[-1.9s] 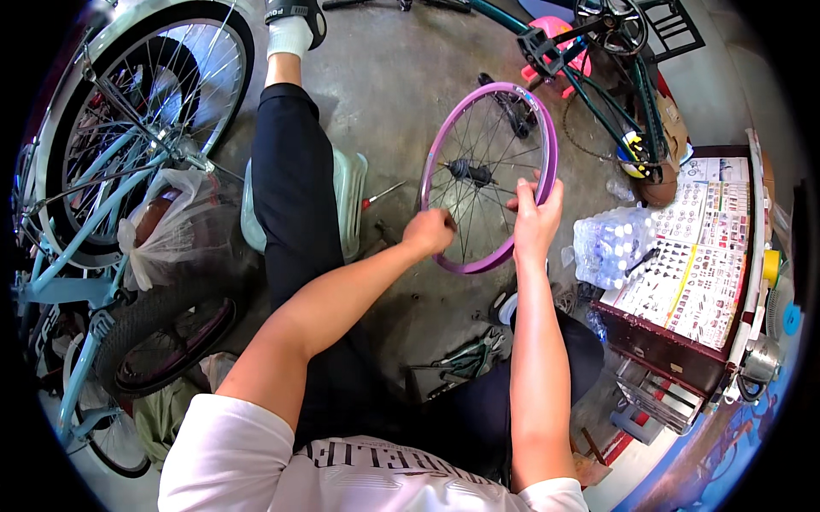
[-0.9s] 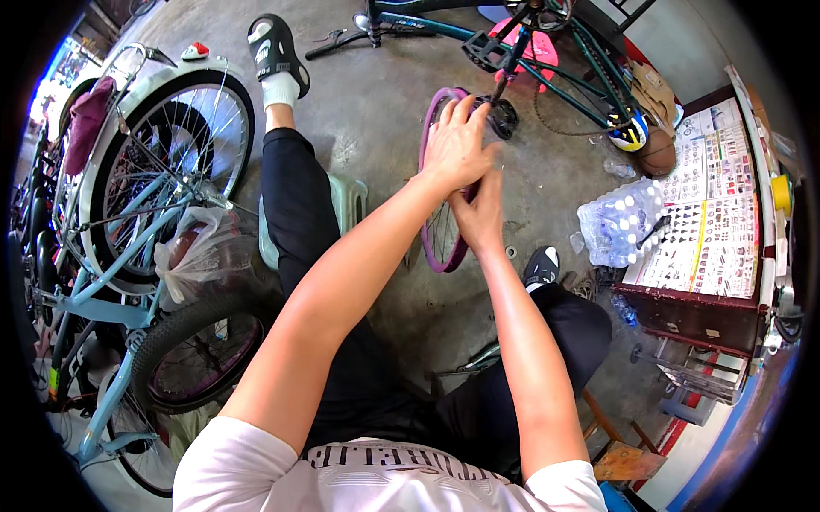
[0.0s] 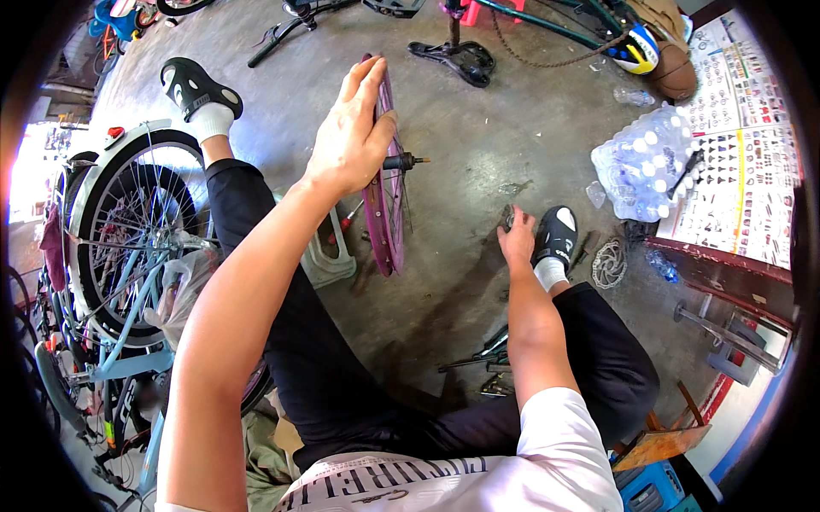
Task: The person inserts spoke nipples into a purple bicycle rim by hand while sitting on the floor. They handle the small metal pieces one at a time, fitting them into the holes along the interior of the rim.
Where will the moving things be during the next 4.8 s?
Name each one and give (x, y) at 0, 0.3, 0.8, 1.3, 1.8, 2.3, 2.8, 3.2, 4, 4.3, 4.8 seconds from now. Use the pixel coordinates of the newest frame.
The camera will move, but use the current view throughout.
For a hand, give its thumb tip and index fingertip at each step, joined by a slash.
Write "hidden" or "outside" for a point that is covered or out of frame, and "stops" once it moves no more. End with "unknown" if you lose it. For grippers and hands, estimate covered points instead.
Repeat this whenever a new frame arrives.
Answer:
purple spoked bicycle wheel rim: (387, 164) (380, 162) (372, 184) (373, 207) (400, 197) (443, 181) (440, 184) (418, 194) stops
small dark metal sprocket: (507, 218) (508, 220) (419, 74) (305, 144) (300, 202) hidden hidden hidden hidden hidden hidden
left hand: (388, 113)/(380, 63) (378, 115)/(372, 65) (384, 138)/(356, 79) (335, 156)/(351, 146) (342, 178)/(342, 174) (402, 232)/(399, 229) (428, 253)/(428, 249) (431, 255)/(429, 251) (392, 265)/(394, 258) (381, 264)/(380, 263) (411, 290)/(403, 277)
right hand: (501, 229)/(515, 206) (502, 227)/(513, 210) (413, 82)/(427, 50) (354, 141)/(343, 105) (410, 145)/(435, 95) (481, 126)/(497, 102) (482, 115)/(493, 110) (443, 117)/(456, 113) (445, 124)/(456, 129) (433, 125)/(448, 130) (436, 120)/(449, 129)

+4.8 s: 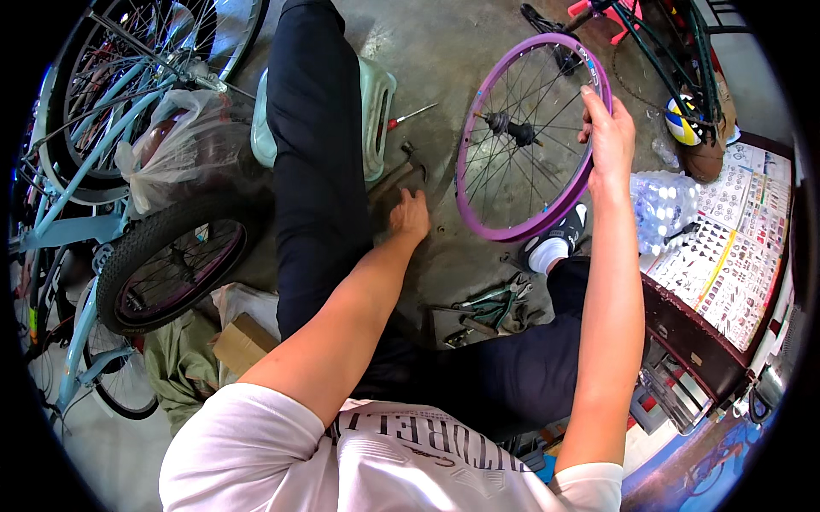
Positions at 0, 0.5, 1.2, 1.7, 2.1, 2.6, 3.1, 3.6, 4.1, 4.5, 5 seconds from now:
purple spoked bicycle wheel rim: (532, 137) (524, 133) (531, 133) (538, 142) (554, 143) (546, 130) (549, 145) (557, 151) (562, 159) (561, 169) (560, 160)
left hand: (419, 219)/(415, 203) (442, 128)/(434, 128) (466, 115)/(461, 112) (469, 112)/(466, 107) (482, 116)/(477, 111) (478, 95)/(473, 91) (472, 92)/(471, 91) (477, 109)/(473, 105) (559, 200)/(578, 181) (559, 199)/(565, 192) (557, 171)/(563, 160)
right hand: (586, 88)/(584, 100) (579, 86)/(580, 98) (607, 103)/(579, 110) (616, 127)/(590, 127) (635, 136)/(609, 137) (629, 120)/(601, 122) (618, 129)/(596, 130) (632, 139)/(610, 135) (622, 168)/(604, 165) (609, 164)/(589, 166) (599, 125)/(580, 129)

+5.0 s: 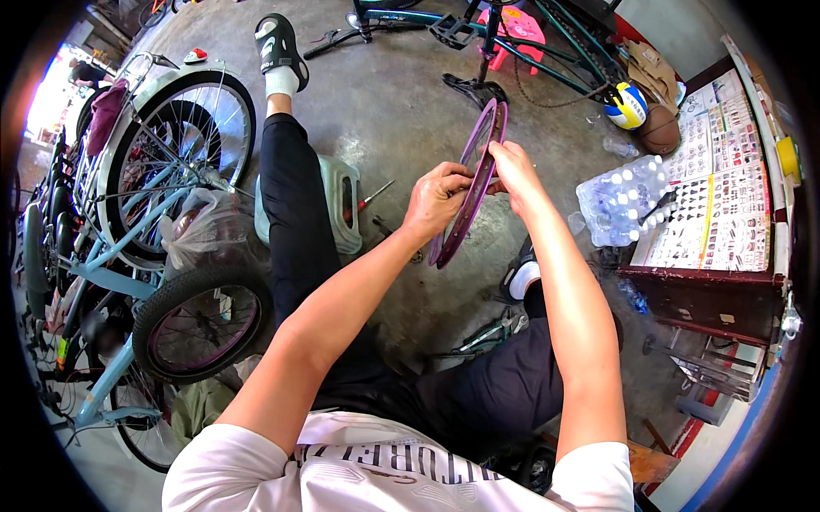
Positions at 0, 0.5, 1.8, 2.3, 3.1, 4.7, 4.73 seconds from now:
purple spoked bicycle wheel rim: (471, 183) (471, 179) (464, 202) (465, 204) (458, 200) (457, 190) (458, 190)
left hand: (471, 193)/(473, 182) (481, 190)/(476, 179) (473, 193)/(478, 186) (471, 192)/(475, 185) (461, 179)/(465, 175) (457, 207)/(448, 202) (457, 208)/(447, 203)
right hand: (491, 143)/(482, 154) (487, 136)/(483, 152) (490, 134)/(479, 150) (488, 194)/(500, 185) (467, 201)/(473, 197) (467, 188)/(467, 177) (466, 189)/(467, 179)

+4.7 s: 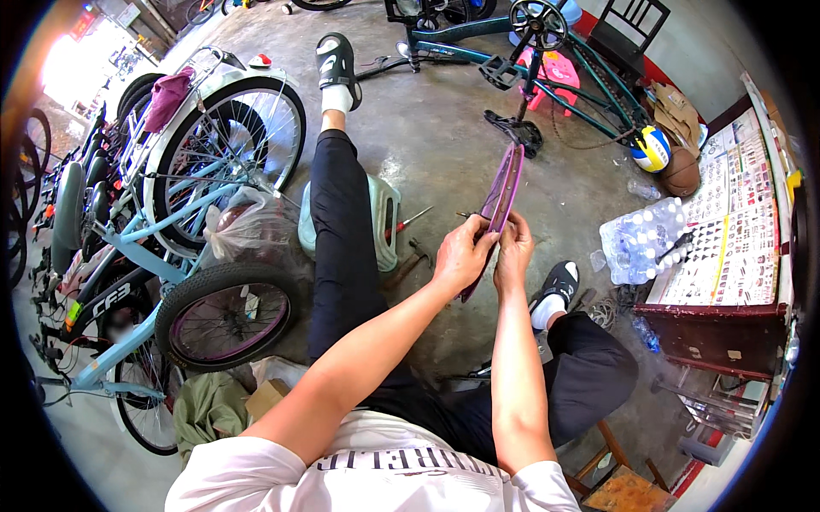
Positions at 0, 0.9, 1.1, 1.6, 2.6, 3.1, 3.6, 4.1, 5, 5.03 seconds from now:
purple spoked bicycle wheel rim: (495, 218) (502, 200) (501, 201) (498, 212) (498, 216) (498, 216) (498, 215) (491, 216) stops
left hand: (493, 234)/(484, 228) (488, 226)/(482, 225) (484, 229)/(478, 226) (465, 223)/(462, 220) (475, 231)/(472, 227) (476, 232)/(472, 229) (476, 230)/(472, 226) (475, 221)/(467, 222) (455, 217)/(451, 215) (456, 217)/(452, 215)
right hand: (501, 217)/(503, 209) (506, 212)/(501, 203) (502, 208)/(493, 202) (492, 208)/(482, 203) (502, 210)/(480, 206) (505, 210)/(480, 205) (499, 208)/(480, 204) (502, 203)/(489, 203) (485, 218)/(479, 214) (484, 219)/(478, 216)

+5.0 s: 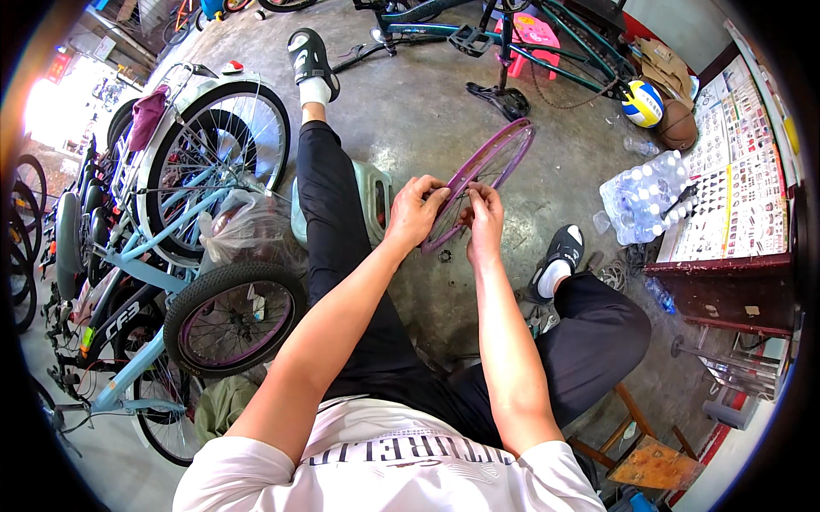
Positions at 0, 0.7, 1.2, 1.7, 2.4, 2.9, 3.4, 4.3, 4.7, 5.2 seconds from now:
left hand: (441, 191)/(438, 189) (450, 184)/(446, 186) (454, 183)/(453, 183) (457, 177)/(453, 175) (463, 179)/(458, 178) (474, 180)/(469, 178) (475, 180)/(470, 177) (477, 182)/(473, 178) (476, 184)/(473, 180) (473, 188)/(472, 183)
right hand: (471, 189)/(465, 187) (460, 189)/(449, 190) (466, 184)/(455, 185) (468, 178)/(456, 177) (474, 183)/(464, 175) (483, 179)/(469, 170) (483, 179)/(470, 169) (485, 180)/(472, 169) (485, 183)/(472, 172) (484, 189)/(474, 179)

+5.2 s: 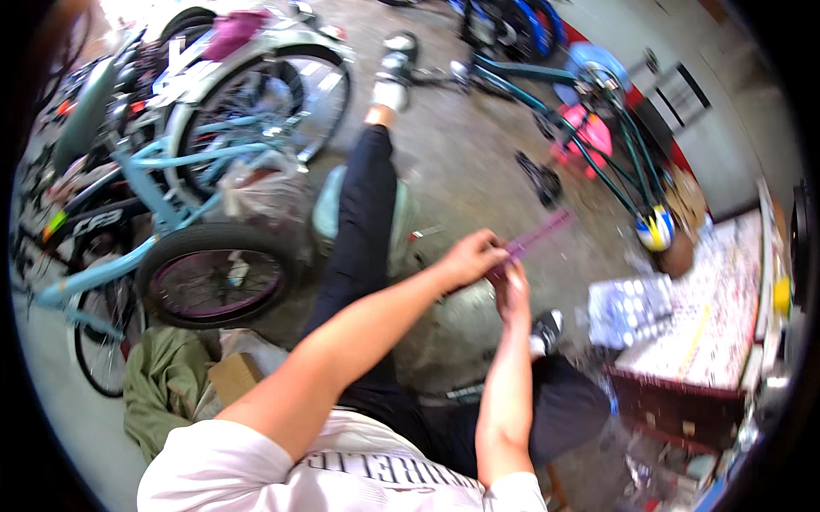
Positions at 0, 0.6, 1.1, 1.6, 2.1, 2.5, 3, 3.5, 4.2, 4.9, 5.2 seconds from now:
purple spoked bicycle wheel rim: (512, 251) (513, 254) (516, 253) (520, 255) (501, 239) (504, 240) (520, 255) (519, 262) (521, 266) (521, 246) (520, 247)
left hand: (507, 255)/(506, 249) (508, 257)/(506, 253) (513, 256)/(511, 254) (514, 254)/(512, 252) (497, 233)/(497, 238) (497, 242)/(492, 241) (493, 278)/(487, 269) (494, 308)/(498, 298) (496, 320)/(498, 308) (501, 296)/(499, 287) (505, 307)/(503, 295)
right hand: (512, 258)/(505, 245) (517, 254)/(506, 240) (521, 255)/(510, 242) (531, 261)/(522, 250) (500, 265)/(490, 267) (491, 261)/(484, 264) (510, 275)/(499, 278) (521, 294)/(514, 295) (525, 301)/(515, 307) (532, 282)/(526, 279) (536, 278)/(548, 276)

